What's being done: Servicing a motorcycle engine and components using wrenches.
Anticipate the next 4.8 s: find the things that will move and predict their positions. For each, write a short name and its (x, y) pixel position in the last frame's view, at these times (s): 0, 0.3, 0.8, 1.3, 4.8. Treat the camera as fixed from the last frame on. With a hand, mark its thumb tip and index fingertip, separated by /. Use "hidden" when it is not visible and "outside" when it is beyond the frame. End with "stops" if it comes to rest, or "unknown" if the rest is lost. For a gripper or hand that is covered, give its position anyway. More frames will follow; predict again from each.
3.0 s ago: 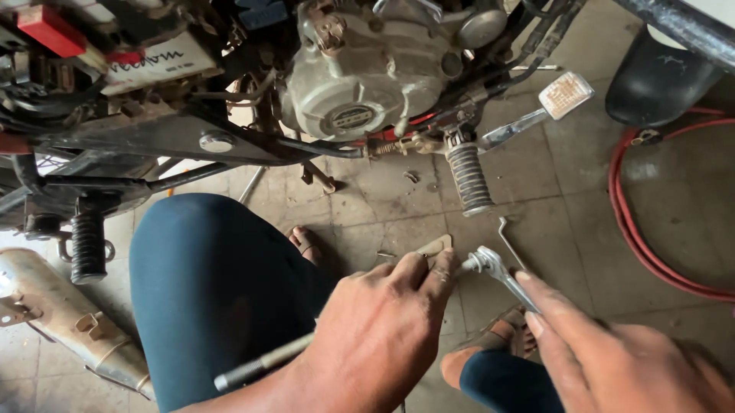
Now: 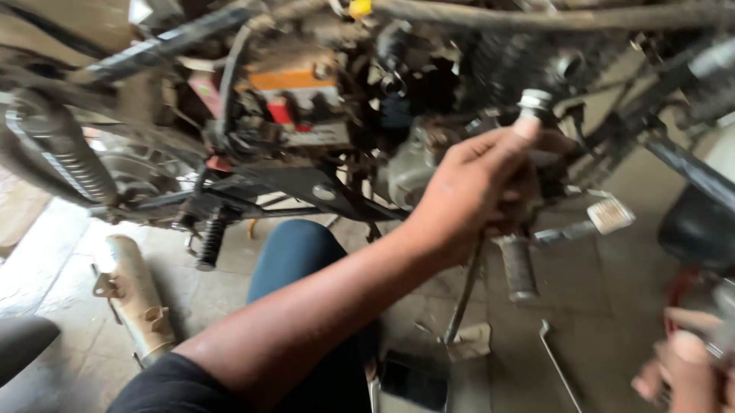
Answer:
long steel bolt with nut: (480, 235) (503, 249) (515, 263) (540, 288) (664, 350)
open-end wrench: hidden (637, 341) (593, 362) (561, 380) outside
left hand: (529, 125)/(569, 153) (522, 129)/(571, 156) (530, 144)/(580, 171) (529, 169)/(571, 202) (666, 372)/(674, 364)

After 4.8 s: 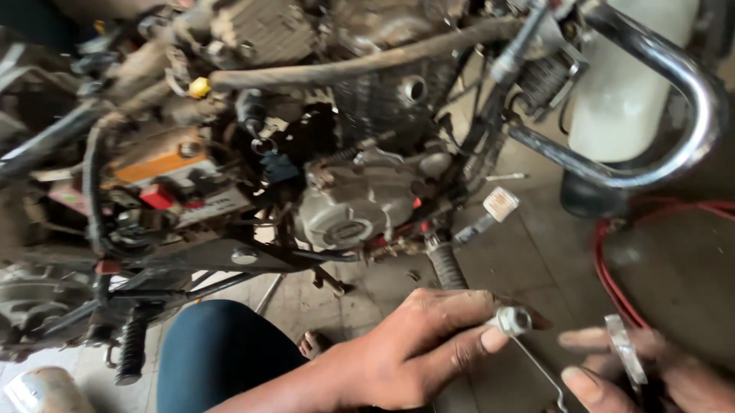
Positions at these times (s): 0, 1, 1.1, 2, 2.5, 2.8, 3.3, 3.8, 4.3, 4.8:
long steel bolt with nut: (501, 320) (466, 336) (465, 334) (452, 359) (445, 342) (439, 345) (517, 325) (441, 329) (433, 325) (427, 323)
open-end wrench: (632, 365) (595, 362) (604, 359) outside (592, 337) (592, 345) (632, 297) (570, 345) (584, 340) (589, 360)
left hand: (498, 341)/(516, 329) (527, 375)/(532, 317) (523, 375)/(511, 336) (524, 374)/(519, 372) (523, 381)/(525, 332) (517, 385)/(523, 328) (513, 343)/(502, 340) (500, 356)/(497, 332) (480, 351)/(484, 327) (477, 350)/(470, 326)
right hand: (657, 382)/(658, 338) (558, 360)/(560, 331) (561, 364)/(557, 333) (549, 382)/(545, 365) (560, 356)/(567, 335) (549, 354)/(554, 337) (590, 320)/(588, 309) (567, 349)/(570, 337) (561, 392)/(572, 329) outside/(592, 376)

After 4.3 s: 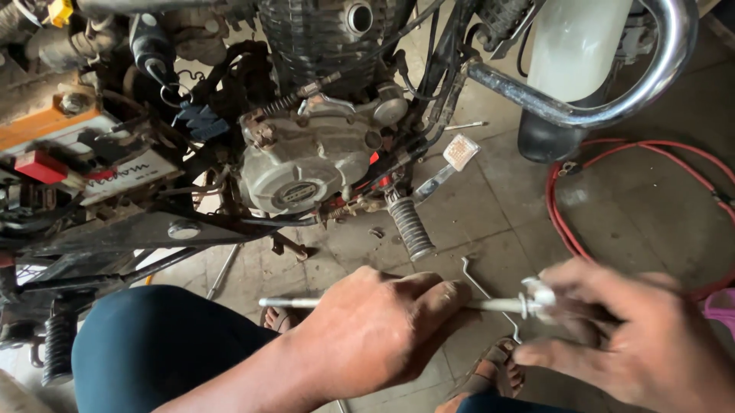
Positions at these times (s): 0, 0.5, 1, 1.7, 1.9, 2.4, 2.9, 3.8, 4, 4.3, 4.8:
long steel bolt with nut: (400, 304) (393, 302) (393, 301) (383, 296) (378, 294) (388, 290) (405, 249) (329, 264) (329, 257) (326, 259) (329, 264)
open-end wrench: (554, 303) (557, 320) (639, 310) (525, 317) (557, 281) (545, 286) (535, 290) stops
offset ring spanner: (488, 295) (488, 295) (488, 295) (488, 295) (488, 295) (488, 295) (490, 296) (552, 267) (516, 289) (507, 295) (503, 301)
left hand: (451, 328)/(454, 302) (448, 327)/(439, 301) (423, 345)/(447, 295) (433, 326)/(433, 292) (445, 309)/(429, 288) (440, 308)/(440, 287) (409, 264)/(406, 253) (405, 254)/(387, 253) (387, 253)/(382, 243) (372, 261)/(375, 256) (394, 257)/(386, 249)
right hand: (532, 357)/(542, 293) (530, 379)/(560, 336) (510, 365)/(528, 325) (511, 367)/(540, 326) (521, 329)/(527, 298) (536, 289)/(540, 286) (492, 309)/(504, 305) (562, 264)/(544, 278) (523, 287)/(522, 307) (509, 298)/(501, 311) (504, 310)/(497, 317)

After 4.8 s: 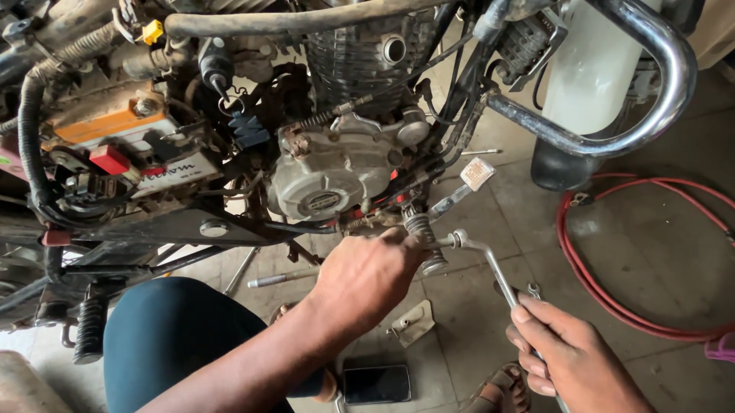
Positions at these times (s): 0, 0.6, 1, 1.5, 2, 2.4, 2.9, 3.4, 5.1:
long steel bolt with nut: (358, 260) (367, 263) (374, 264) (409, 300) (404, 296) (403, 296) (401, 300) (412, 307) hidden
open-end wrench: (536, 295) hidden hidden hidden hidden hidden hidden hidden (513, 308)
offset ring spanner: (513, 307) (519, 302) (554, 290) (547, 293) (540, 307) (533, 307) (536, 312) (546, 318) hidden
left hand: (417, 257)/(409, 251) (431, 256)/(427, 252) (439, 262)/(434, 257) (477, 316)/(483, 304) (445, 329)/(478, 302) (445, 329)/(473, 304) (447, 333)/(475, 309) (455, 338)/(490, 304) (514, 315)/(510, 313)
right hand: (514, 315)/(507, 323) (516, 315)/(510, 313) (543, 305)/(533, 300) (516, 317)/(516, 309) (521, 307)/(528, 339) (520, 311)/(524, 336) (513, 318)/(517, 340) (523, 309)/(537, 342) unknown

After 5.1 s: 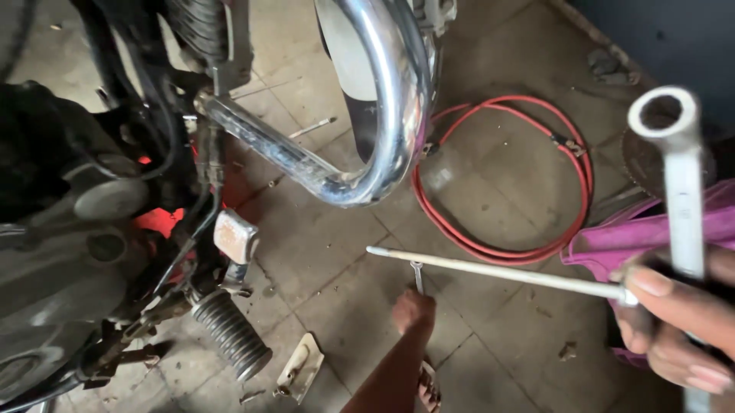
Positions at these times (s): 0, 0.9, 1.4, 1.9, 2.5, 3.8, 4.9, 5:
long steel bolt with nut: hidden (431, 262) (352, 332) (226, 392) (197, 381) (213, 327) (207, 323) (205, 322)
open-end wrench: (419, 282) (474, 368) outside outside outside (282, 386) (289, 367) (293, 358)
offset ring spanner: hidden (628, 276) (534, 308) (411, 370) (338, 346) (328, 325) stops
left hand: (418, 296)/(415, 293) (476, 409)/(482, 395) outside outside outside outside (292, 368)/(282, 326) (291, 359)/(288, 318)

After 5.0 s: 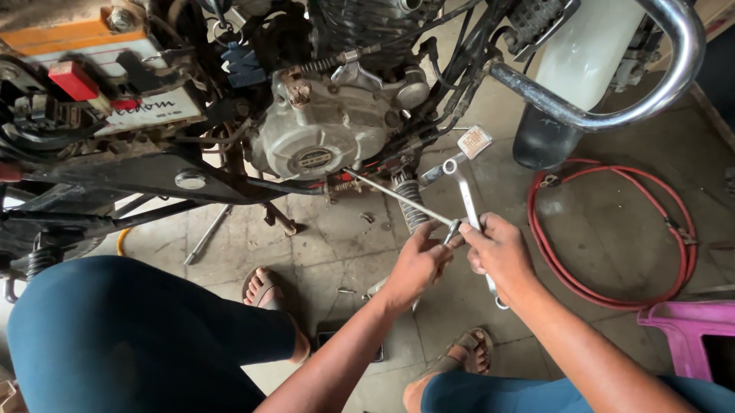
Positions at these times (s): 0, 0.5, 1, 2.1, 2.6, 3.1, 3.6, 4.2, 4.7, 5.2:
long steel bolt with nut: (402, 198) (401, 201) (398, 201) (400, 202) (400, 196) (385, 177) (389, 186) (384, 188) (383, 190) (420, 202)
open-end wrench: (443, 247) (429, 271) (428, 273) (432, 270) (430, 258) (403, 237) (397, 244) (400, 245) (399, 248) (409, 289)
offset ring spanner: (478, 233) (468, 232) (487, 304) (465, 295) (470, 287) (497, 270) (474, 270) (440, 286) (451, 283) (585, 300)
left hand: (449, 243)/(446, 224) (446, 229)/(454, 235) (446, 230)/(453, 235) (451, 228)/(455, 234) (449, 207)/(451, 223) (419, 182)/(446, 199) (413, 188)/(429, 209) (410, 193)/(415, 220) (412, 195)/(426, 219) (442, 247)/(466, 271)
right hand: (462, 228)/(466, 236) (458, 233)/(456, 234) (486, 282)/(478, 275) (451, 281)/(452, 281) (460, 290)/(481, 255) (485, 281)/(485, 271) (478, 265)/(461, 270) (452, 262)/(433, 277) (458, 266)/(438, 265) (565, 298)/(551, 280)

